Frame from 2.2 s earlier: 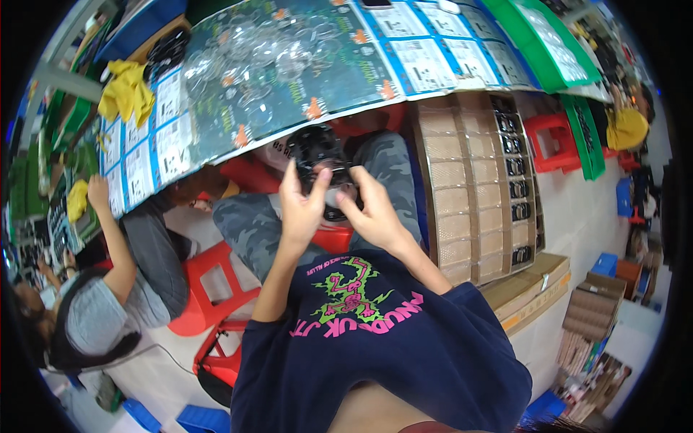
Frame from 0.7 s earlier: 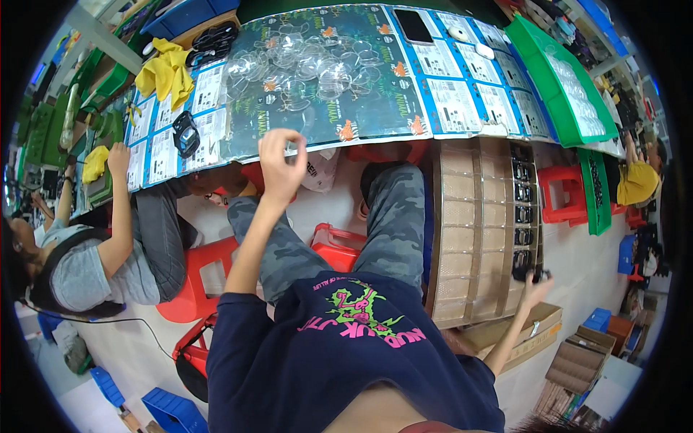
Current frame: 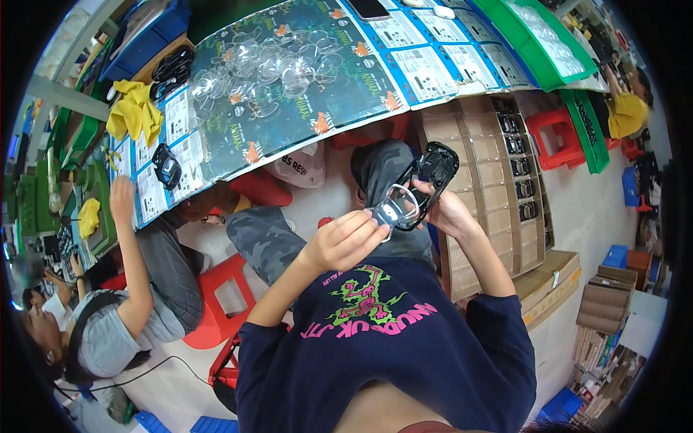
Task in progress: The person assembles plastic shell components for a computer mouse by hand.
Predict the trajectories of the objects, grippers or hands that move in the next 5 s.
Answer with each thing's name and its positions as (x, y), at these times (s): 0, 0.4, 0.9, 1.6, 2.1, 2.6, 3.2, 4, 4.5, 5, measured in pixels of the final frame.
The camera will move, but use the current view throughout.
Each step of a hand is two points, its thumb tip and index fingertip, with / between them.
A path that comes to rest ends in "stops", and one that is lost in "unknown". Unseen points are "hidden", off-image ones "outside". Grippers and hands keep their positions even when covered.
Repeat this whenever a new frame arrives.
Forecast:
black plastic shell: (424, 184) (416, 190) (397, 183) (383, 184) (372, 188) (374, 187) (254, 158) (169, 164) stops
black plastic shell: (528, 211) (528, 211) (528, 211) (528, 211) (528, 211) (528, 211) (528, 211) (531, 214) (519, 207) (500, 251)
clear plastic insert: (392, 209) (405, 203) (398, 204) (391, 202) (381, 204) (378, 203) (264, 171) (172, 169) stops
clear plastic insert: hidden hidden hidden hidden hidden hidden hidden hidden (252, 111) (277, 128)
left hand: (376, 233)/(384, 226) (386, 230)/(402, 222) (392, 228)/(409, 216) (405, 238)/(387, 197) (374, 185)/(366, 176) (375, 188)/(369, 174) (247, 156)/(238, 150) (216, 126)/(208, 116) (287, 118)/(267, 107) (296, 153)/(278, 133)
right hand: (419, 178)/(405, 190) (424, 177)/(398, 190) (424, 166)/(378, 182) (418, 186)/(386, 176) (385, 203)/(380, 191) (385, 198)/(379, 191) (450, 189)/(446, 181) (522, 213)/(530, 214) (536, 200)/(524, 195) (430, 207)/(419, 181)

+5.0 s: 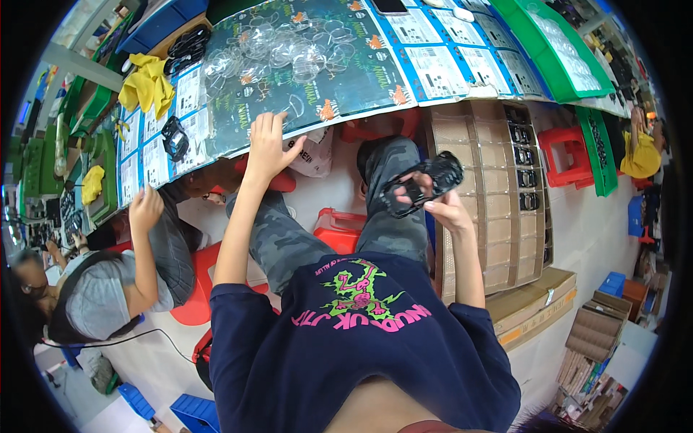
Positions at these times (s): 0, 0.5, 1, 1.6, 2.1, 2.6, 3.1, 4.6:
black plastic shell: (422, 184) (392, 180) (373, 171) (371, 173) (371, 178) (373, 180) (297, 141) (170, 138)
clear plastic insert: (284, 111) (356, 177) (376, 196) (374, 189) (376, 194) (377, 196) (306, 155) (173, 143)
left hand: (300, 137)/(284, 116) (342, 207)/(352, 196) (374, 229)/(392, 216) (380, 219)/(356, 173) (378, 186)/(371, 170) (377, 187)/(366, 161) (283, 138)/(273, 129) (223, 104)/(212, 107)
right hand: (427, 205)/(419, 178) (414, 198)/(393, 173) (409, 198)/(388, 167) (422, 191)/(386, 167) (388, 196)/(385, 185) (387, 198)/(385, 187) (410, 182)/(406, 170) (549, 194)/(535, 187)

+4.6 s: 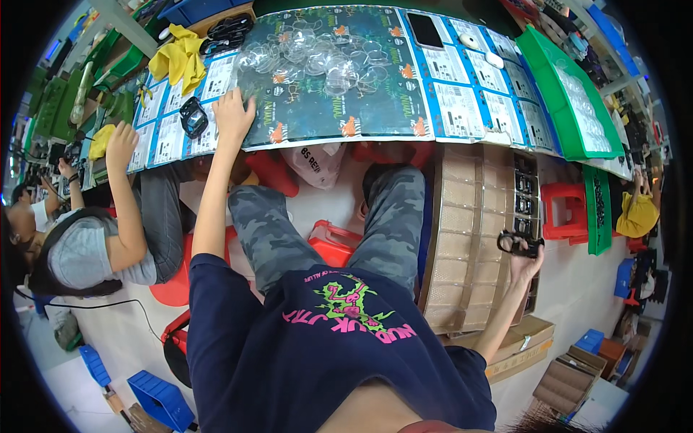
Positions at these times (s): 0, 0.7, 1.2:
black plastic shell: (520, 245) (406, 220) (399, 216)
clear plastic insert: (233, 92) (398, 256) (395, 239)
left hand: (252, 97)/(241, 97) (380, 263)/(398, 263) (393, 265)/(401, 227)
right hand: (543, 245)/(530, 236) (437, 224)/(402, 211) (422, 227)/(402, 205)

